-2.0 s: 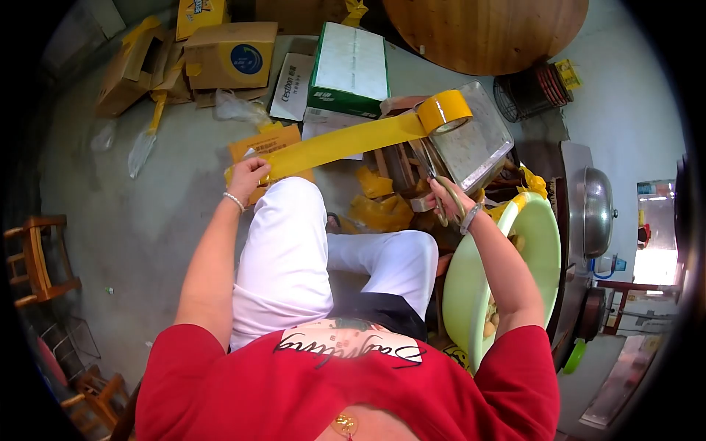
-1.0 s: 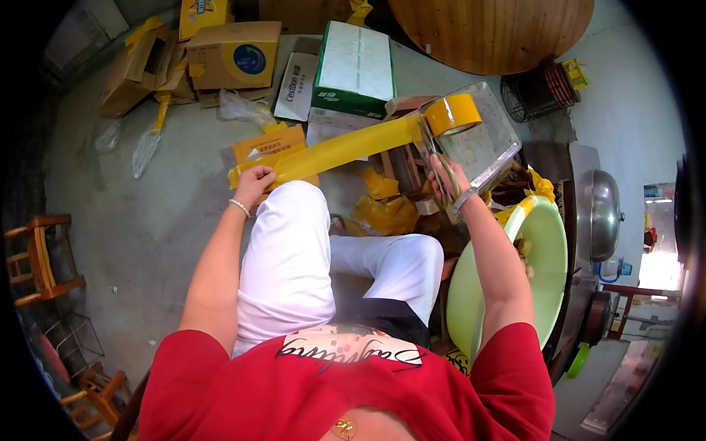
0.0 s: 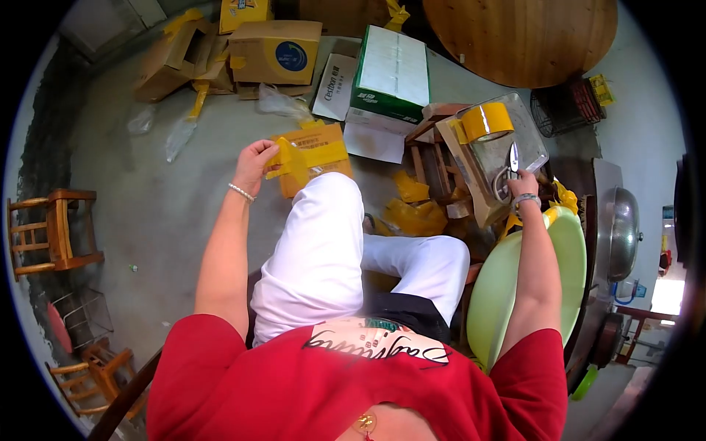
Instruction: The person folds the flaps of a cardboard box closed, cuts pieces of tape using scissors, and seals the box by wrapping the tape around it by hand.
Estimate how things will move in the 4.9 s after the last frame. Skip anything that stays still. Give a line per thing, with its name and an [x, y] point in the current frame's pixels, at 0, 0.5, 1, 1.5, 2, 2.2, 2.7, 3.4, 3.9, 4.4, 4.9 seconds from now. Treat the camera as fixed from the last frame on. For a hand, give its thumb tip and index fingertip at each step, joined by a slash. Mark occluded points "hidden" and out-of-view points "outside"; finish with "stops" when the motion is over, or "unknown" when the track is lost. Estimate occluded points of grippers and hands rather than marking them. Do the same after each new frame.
strip of yellow packing tape: [289, 158] [336, 137] [383, 154] [413, 178] [426, 199] [426, 194] [417, 201] [415, 195] [440, 199] [434, 208] [406, 188]
left hand: [276, 146]/[277, 148] [337, 117]/[337, 117] [341, 118]/[341, 114] [388, 173]/[411, 169] [387, 189]/[396, 175] [396, 193]/[399, 181] [401, 192]/[397, 189] [402, 184]/[401, 183] [395, 207]/[397, 203] [421, 219]/[415, 219] [407, 197]/[404, 206]
right hand: [510, 179]/[517, 172] [370, 158]/[372, 123] [422, 189]/[413, 177] [418, 199]/[425, 176] [441, 209]/[443, 199] [433, 206]/[435, 193] [433, 202]/[426, 194] [427, 203]/[427, 193] [462, 186]/[463, 166] [453, 185]/[455, 166] [441, 222]/[450, 216]

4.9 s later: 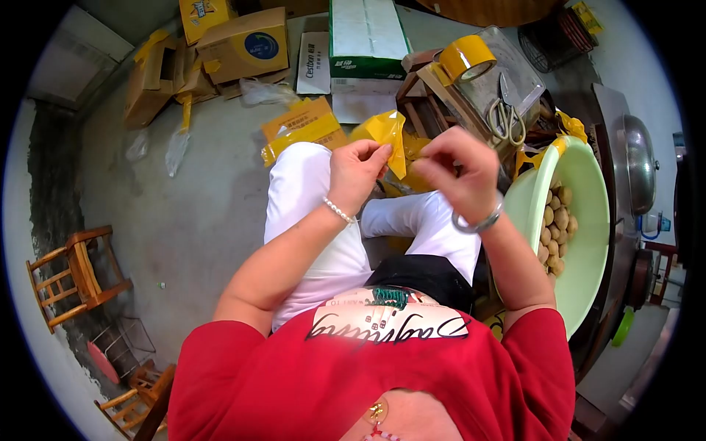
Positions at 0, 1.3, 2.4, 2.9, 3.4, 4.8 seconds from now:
strip of yellow packing tape: [386, 138] [392, 143] [394, 147] [400, 153] [399, 138] [427, 150]
left hand: [389, 147]/[389, 157] [392, 149]/[394, 152] [391, 151]/[395, 155] [395, 152]/[399, 157] [387, 147]/[390, 153] [415, 154]/[410, 147]
right hand: [421, 162]/[429, 153] [404, 169]/[407, 161] [404, 164]/[408, 164] [416, 163]/[409, 164] [433, 147]/[429, 149] [450, 151]/[447, 153]

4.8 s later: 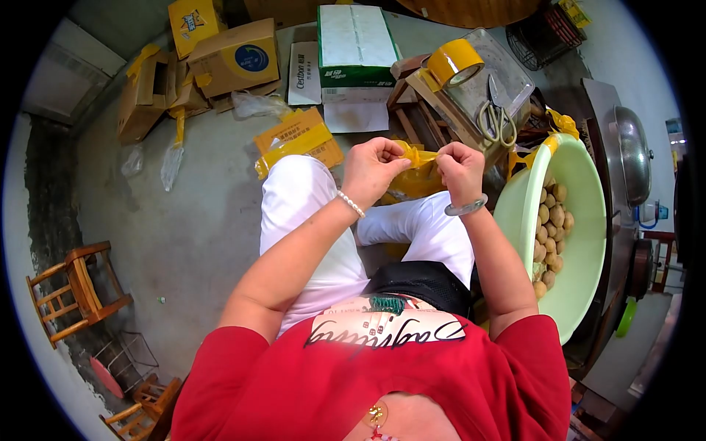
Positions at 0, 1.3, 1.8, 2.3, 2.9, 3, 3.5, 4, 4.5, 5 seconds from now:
strip of yellow packing tape: [417, 158] [412, 175] [403, 192] [410, 176] [403, 179] [402, 181] [405, 189] [397, 169] [373, 158] [350, 148]
left hand: [406, 162]/[400, 155] [347, 147]/[352, 138] [393, 184]/[400, 177] [365, 151]/[367, 138] [389, 155]/[387, 157] [385, 156]/[383, 159] [379, 159]/[373, 159] [375, 138]/[375, 138] [333, 112]/[330, 115] [282, 85]/[285, 88]
right hand: [441, 157]/[438, 159] [427, 183]/[426, 178] [425, 185]/[416, 180] [424, 178]/[420, 173] [419, 183]/[413, 176] [421, 185]/[412, 175] [427, 194]/[410, 168] [415, 182]/[401, 163] [416, 181]/[412, 188] [405, 204]/[398, 195]

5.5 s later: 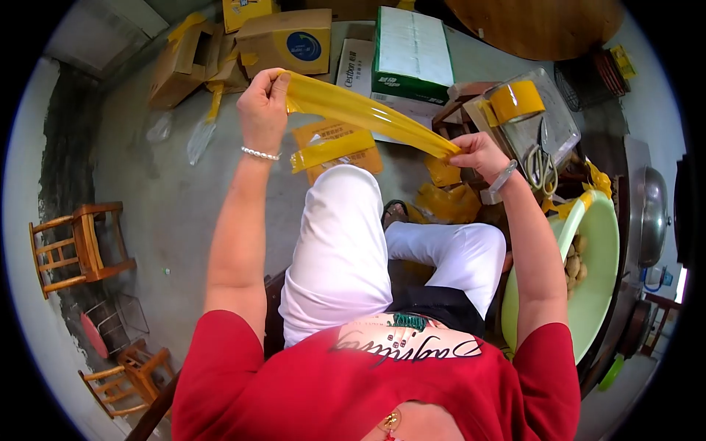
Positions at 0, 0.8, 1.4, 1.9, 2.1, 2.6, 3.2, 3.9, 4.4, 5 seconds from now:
strip of yellow packing tape: [366, 112] [302, 120] [319, 114] [320, 80] [338, 67] [360, 106] [370, 76] [371, 87] [330, 114] [342, 122]
left hand: [288, 76]/[286, 78] [261, 105]/[260, 105] [315, 103]/[313, 91] [338, 143]/[338, 120] [340, 140]/[345, 130] [312, 154]/[314, 150] [367, 102]/[369, 93] [352, 139]/[351, 138] [321, 120]/[326, 113] [333, 127]/[332, 119]
right hand: [451, 162]/[442, 151] [417, 149]/[415, 136] [312, 119]/[304, 107] [321, 55]/[320, 54] [342, 26]/[343, 23] [407, 54]/[410, 52] [383, 55]/[379, 52] [386, 51]/[385, 49] [368, 112]/[367, 104] [357, 123]/[359, 125]

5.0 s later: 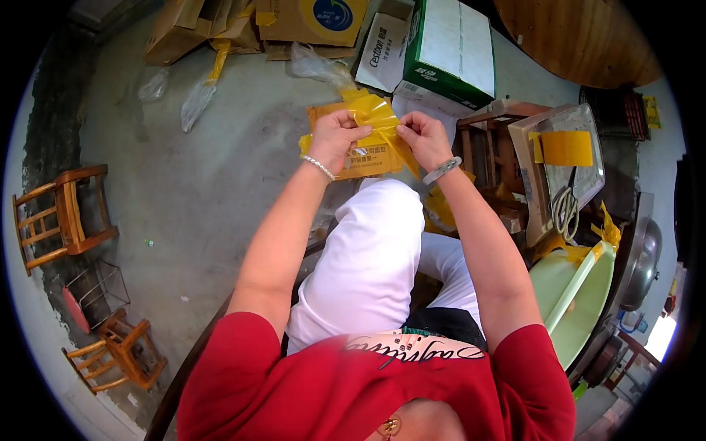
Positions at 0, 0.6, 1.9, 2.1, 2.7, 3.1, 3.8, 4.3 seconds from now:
strip of yellow packing tape: [381, 122] [396, 132] [388, 139] [387, 139] [384, 134] [384, 145] [386, 146] [400, 147]
left hand: [369, 129]/[370, 117] [369, 136]/[374, 134] [377, 135]/[378, 137] [376, 136]/[378, 139] [386, 144]/[392, 146] [381, 162]/[381, 167] [384, 162]/[386, 157] [395, 158]/[394, 146]
right hand: [398, 128]/[399, 129] [411, 129]/[409, 131] [411, 133]/[406, 128] [400, 153]/[396, 150] [400, 143]/[397, 147] [401, 151]/[399, 154] [402, 148]/[398, 151] [412, 155]/[405, 155]

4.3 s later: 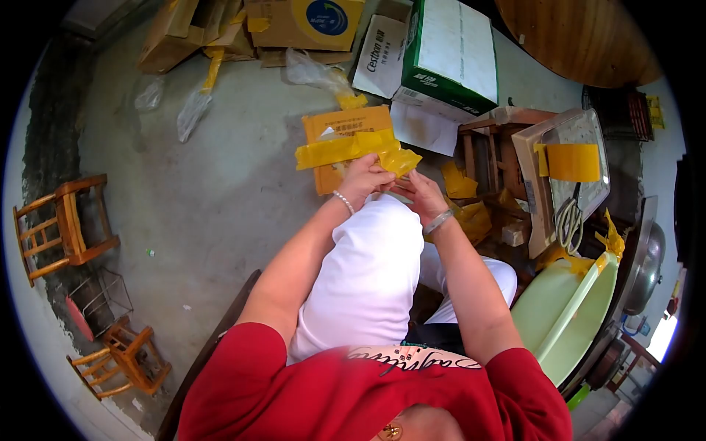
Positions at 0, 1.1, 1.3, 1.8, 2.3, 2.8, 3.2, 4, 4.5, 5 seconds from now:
strip of yellow packing tape: [398, 162] [395, 147] [379, 141] [340, 140] [340, 143] [342, 144] [346, 149] [343, 150] [341, 149] [346, 154]
left hand: [393, 175]/[392, 160] [337, 130]/[334, 128] [322, 138]/[319, 135] [298, 149]/[298, 146] [301, 154]/[301, 151] [296, 157]/[295, 155] [299, 163]/[298, 163] [295, 164]/[294, 165] [286, 163]/[288, 161] [295, 165]/[298, 166]
right hand: [411, 170]/[404, 169] [463, 159]/[463, 159] [454, 146]/[455, 149] [419, 136]/[420, 131] [395, 134]/[401, 134] [404, 133]/[405, 129] [402, 132]/[403, 133] [396, 126]/[397, 131] [403, 126]/[401, 130] [396, 131]/[396, 134]

